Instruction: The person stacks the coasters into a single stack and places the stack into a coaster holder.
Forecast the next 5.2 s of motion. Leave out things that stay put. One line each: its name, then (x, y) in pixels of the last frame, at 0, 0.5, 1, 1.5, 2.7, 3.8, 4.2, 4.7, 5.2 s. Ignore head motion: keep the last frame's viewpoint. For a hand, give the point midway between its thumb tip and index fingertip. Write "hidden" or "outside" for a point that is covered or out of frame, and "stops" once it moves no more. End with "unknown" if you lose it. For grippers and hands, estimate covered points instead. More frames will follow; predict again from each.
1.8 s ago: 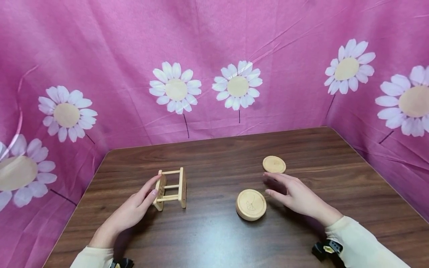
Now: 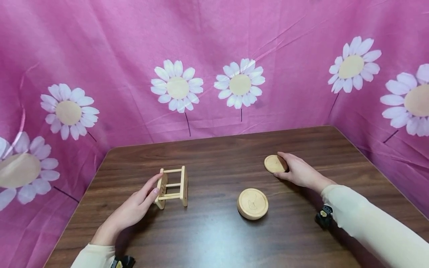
round wooden coaster: (276, 164) (276, 165) (274, 169) (271, 179) (255, 200) stops
left hand: (163, 182) (163, 182) (163, 182) (163, 182) (163, 182) (162, 182) (153, 179) (167, 187) (193, 194)
right hand: (282, 165) (282, 166) (281, 169) (279, 179) (260, 202) (262, 202) (263, 203) (264, 205) (265, 206)

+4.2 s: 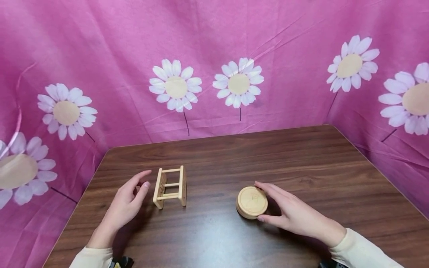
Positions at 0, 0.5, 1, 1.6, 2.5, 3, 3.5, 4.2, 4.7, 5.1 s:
stack of round wooden coasters: (251, 205) (251, 205) (251, 205) (251, 205) (254, 202) (254, 200) (249, 198) (242, 191) (235, 183) (230, 184)
left hand: (152, 179) (166, 187) (192, 194) (233, 200) (262, 205) (259, 205) (257, 198) (244, 186) (232, 178) (228, 183)
right hand: (261, 202) (263, 204) (264, 206) (261, 202) (259, 201) (258, 202) (256, 199) (258, 191) (251, 181) (244, 182)

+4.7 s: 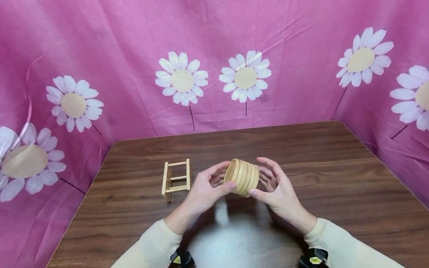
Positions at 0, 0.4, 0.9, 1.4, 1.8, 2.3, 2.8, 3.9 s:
stack of round wooden coasters: (242, 178) (236, 179) (228, 179) (200, 171) (177, 171) (172, 170) (173, 174) (173, 175)
left hand: (239, 173) (235, 178) (227, 177) (200, 171) (178, 171) (171, 170) stops
right hand: (257, 176) (251, 177) (243, 177) (214, 170) (191, 168) (184, 166) (182, 170) (180, 172)

